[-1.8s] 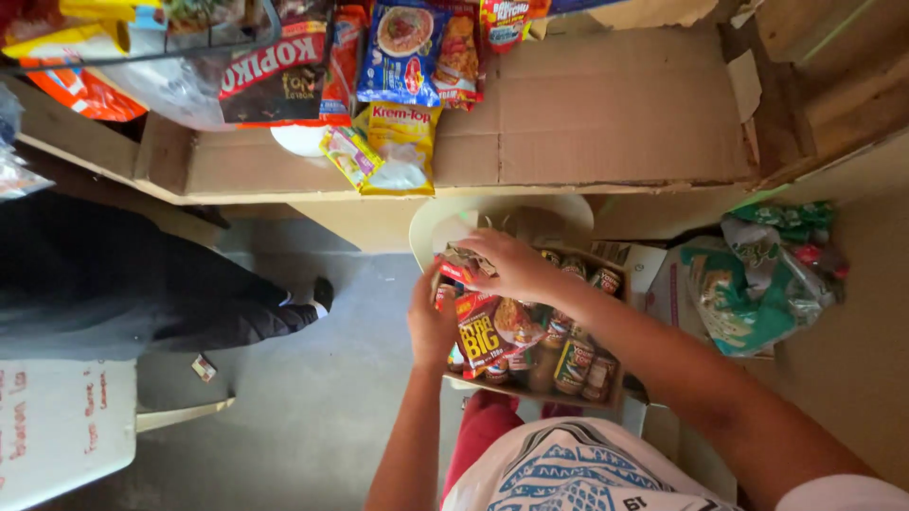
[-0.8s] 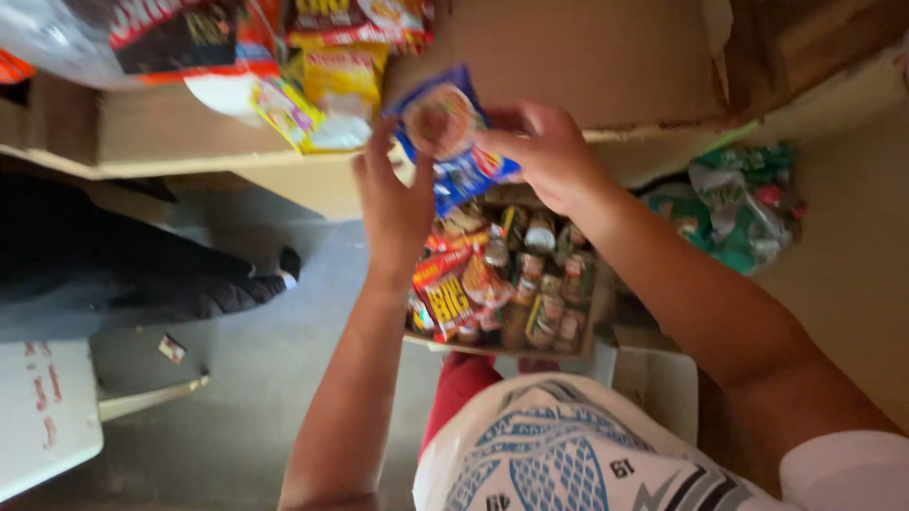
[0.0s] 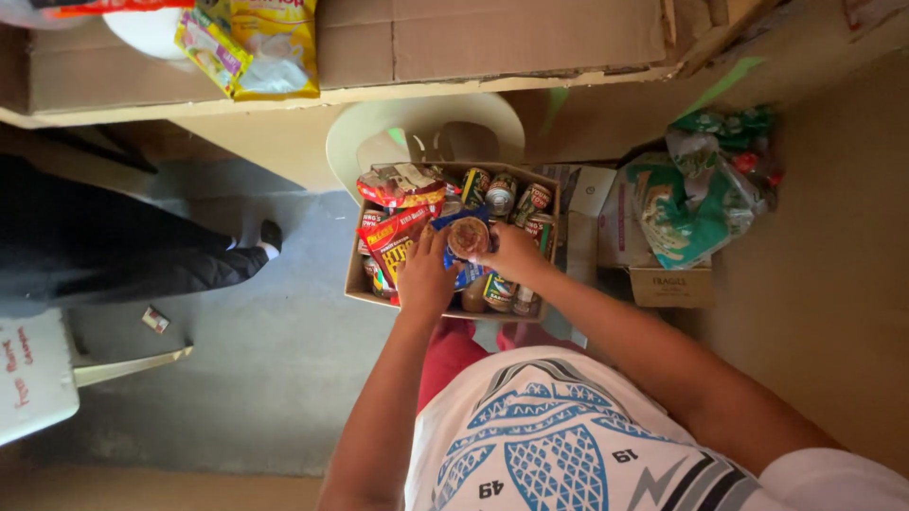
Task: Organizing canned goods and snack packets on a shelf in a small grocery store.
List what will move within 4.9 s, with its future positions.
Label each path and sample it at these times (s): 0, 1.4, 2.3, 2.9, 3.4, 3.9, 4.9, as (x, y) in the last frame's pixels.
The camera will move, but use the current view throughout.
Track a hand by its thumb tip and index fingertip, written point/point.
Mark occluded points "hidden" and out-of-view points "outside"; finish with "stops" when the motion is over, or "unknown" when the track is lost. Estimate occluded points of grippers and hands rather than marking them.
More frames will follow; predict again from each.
blue noodle packet: (466, 246) (456, 269) stops
dark red Xtra Big noodle packet: hidden outside (503, 218) (500, 213) stops
yellow Krem-Top packet: (274, 45) (274, 45) (274, 45) (274, 45) (274, 45) (246, 23) (265, 22)
small yellow-green sachet: (213, 47) (213, 47) (213, 47) (213, 47) (213, 47) (208, 35) (235, 27)
left hand: (460, 268)/(446, 227) outside (474, 215)/(483, 176) (488, 208)/(488, 177) (250, 80)/(204, 81) (235, 48)/(224, 67) (258, 45)/(226, 44)
right hand: (474, 262)/(488, 237) outside (517, 238)/(521, 227) (525, 222)/(539, 224) (321, 65)/(330, 26) (292, 50)/(299, 12) (306, 18)/(312, 18)

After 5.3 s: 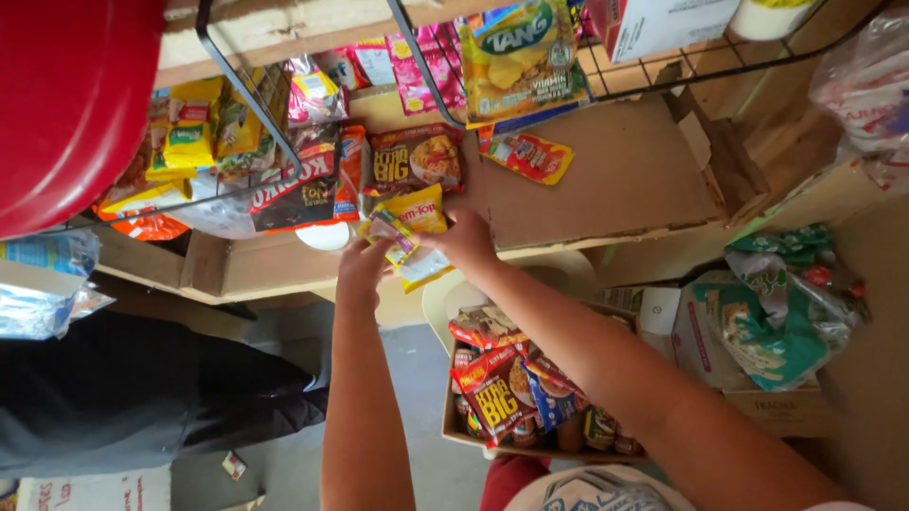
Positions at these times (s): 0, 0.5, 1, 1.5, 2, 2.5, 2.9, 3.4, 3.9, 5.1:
yellow Krem-Top packet: (419, 236) (461, 274) (532, 382) (519, 389) (516, 384) (537, 364) stops
small yellow-green sachet: (386, 236) (419, 279) (497, 388) (499, 400) (495, 396) (511, 383) stops
red and yellow ketchup pouch: (527, 156) (527, 156) (527, 156) (527, 156) (527, 156) (527, 156) (535, 163) (543, 236) (555, 343) (557, 353)
left hand: (391, 240)/(389, 237) (419, 278)/(412, 268) (500, 391)/(500, 377) (504, 402)/(468, 383) (499, 398)/(460, 371) (491, 281)/(479, 274) (522, 203)/(525, 154) (532, 274)/(541, 236) (548, 348)/(527, 342) (411, 187)/(410, 180)
right hand: (416, 238)/(429, 226) (449, 266)/(449, 256) (525, 374)/(525, 355) (522, 380)/(526, 363) (518, 374)/(526, 354) (527, 277)/(525, 267) (535, 212)/(542, 182) (580, 281)/(567, 272) (550, 308)/(540, 295) (443, 198)/(440, 149)

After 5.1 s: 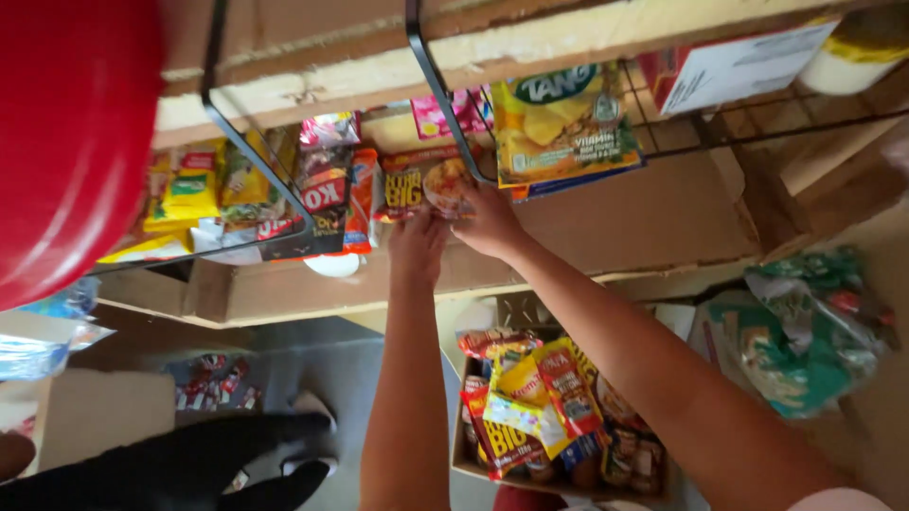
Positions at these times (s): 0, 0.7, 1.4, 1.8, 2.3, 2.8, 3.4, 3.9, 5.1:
dark red Xtra Big noodle packet: (429, 185) (505, 264) (519, 385) (519, 412) (527, 410) (527, 410) (527, 410) (527, 410) hidden
black Kopiko candy bag: (310, 206) (310, 206) (310, 206) (310, 206) (286, 222) (307, 223) (493, 344) (526, 395) (556, 412)
orange Maxx candy bag: (362, 199) (362, 199) (362, 199) (362, 199) (362, 199) (368, 213) (517, 292) hidden (501, 427)
left hand: (421, 211)/(421, 203) (504, 276)/(491, 255) (510, 382)/(458, 379) (485, 385)/(434, 381) (257, 250)/(247, 256) (282, 244)/(262, 228) (489, 407)/(464, 342) (528, 437)/(480, 392) (504, 418)/(481, 411)
right hand: (454, 225)/(452, 175) (540, 292)/(546, 285) (542, 405)/(554, 377) (516, 383)/(525, 357) (342, 223)/(364, 197) (341, 218)/(348, 204) (537, 358)/(529, 317) (561, 406)/(555, 364) (569, 407)/(579, 384)

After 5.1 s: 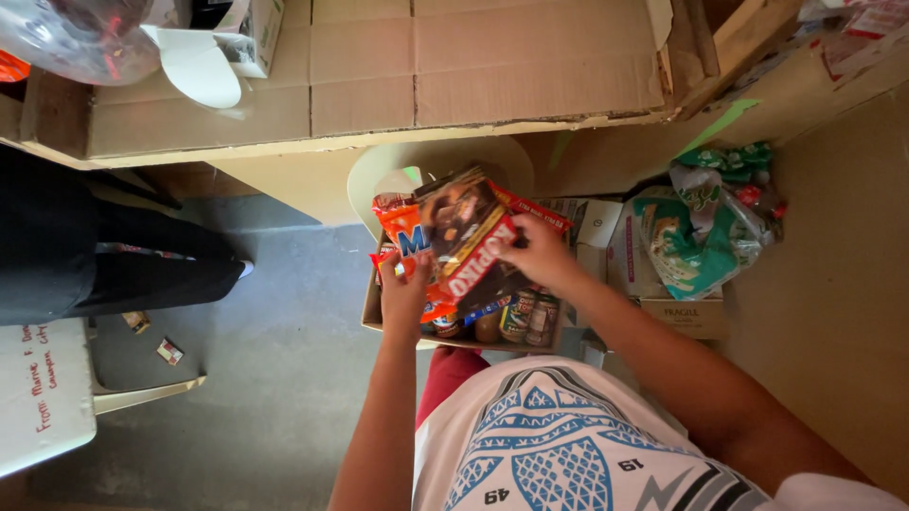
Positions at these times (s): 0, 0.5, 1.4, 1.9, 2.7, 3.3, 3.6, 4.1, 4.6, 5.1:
black Kopiko candy bag: (473, 244) (503, 246) (498, 229) (512, 253) stops
orange Maxx candy bag: (416, 258) (416, 259) (429, 252) (433, 267) stops
yellow Tang sachets: outside outside outside outside outside outside outside (428, 147) (435, 230) (489, 224)
left hand: (424, 257)/(403, 254) (390, 266)/(370, 257) (447, 243)/(398, 226) (451, 252)/(399, 227) outside outside outside (408, 164)/(399, 107) (434, 240)/(426, 226) (463, 258)/(451, 207)
right hand: (489, 247)/(504, 229) (514, 249)/(523, 239) (479, 272)/(475, 228) (483, 263)/(483, 217) outside outside outside (505, 161)/(473, 145) (454, 241)/(458, 222) (507, 228)/(515, 214)

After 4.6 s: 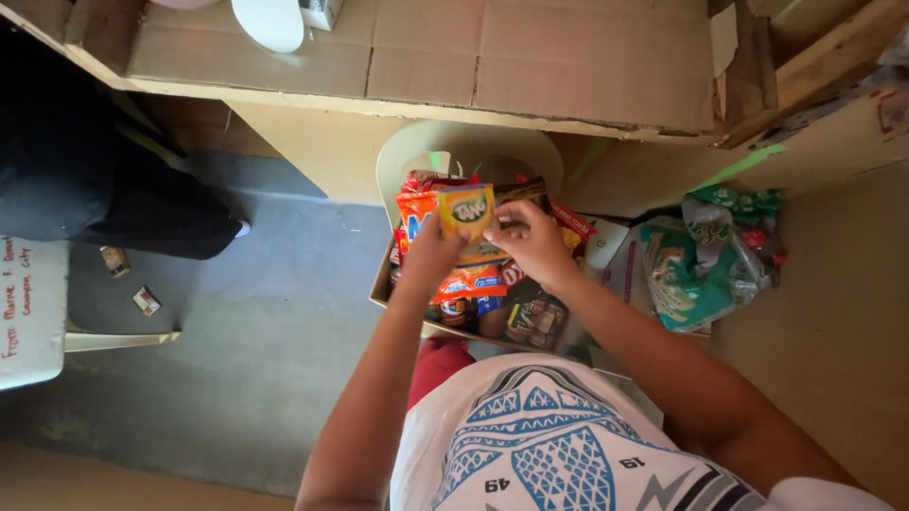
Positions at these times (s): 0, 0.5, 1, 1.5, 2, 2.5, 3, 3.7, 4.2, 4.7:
yellow Tang sachets: (469, 220) (517, 225) (527, 218) (553, 246) (553, 246) (553, 246) (553, 246) (553, 246) hidden hidden
light blue Tang sachets: outside outside outside outside hidden hidden hidden (574, 135) (492, 231) (512, 241)
left hand: (467, 229)/(460, 214) (490, 253)/(491, 200) (514, 263)/(512, 210) (569, 180)/(562, 130) outside outside outside (571, 119)/(580, 83) (496, 223)/(501, 213) (509, 246)/(478, 223)
right hand: (488, 234)/(494, 217) (534, 233)/(546, 220) (534, 236)/(547, 228) (588, 177)/(622, 136) outside outside outside (617, 241)/(614, 178) (514, 240)/(515, 204) (526, 247)/(536, 217)

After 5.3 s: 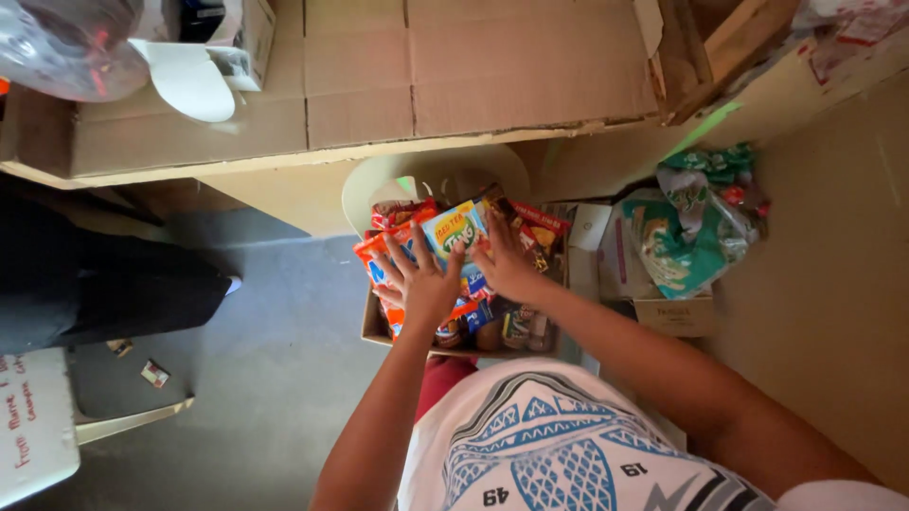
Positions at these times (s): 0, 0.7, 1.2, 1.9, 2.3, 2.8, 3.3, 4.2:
light blue Tang sachets: (460, 240) (470, 261) (466, 258) (456, 226) (462, 228) (469, 234) (472, 232) (455, 217)
left hand: (463, 248)/(413, 225) (472, 262)/(409, 233) (474, 266)/(414, 231) (479, 264)/(414, 227) (486, 266)/(416, 227) (484, 278)/(420, 233) (491, 275)/(438, 229) (467, 243)/(414, 215)
right hand: (474, 247)/(494, 207) (477, 265)/(501, 212) (475, 271)/(473, 221) (468, 235)/(475, 184) (471, 236)/(478, 179) (477, 242)/(488, 185) (484, 241)/(495, 193) (462, 219)/(468, 167)

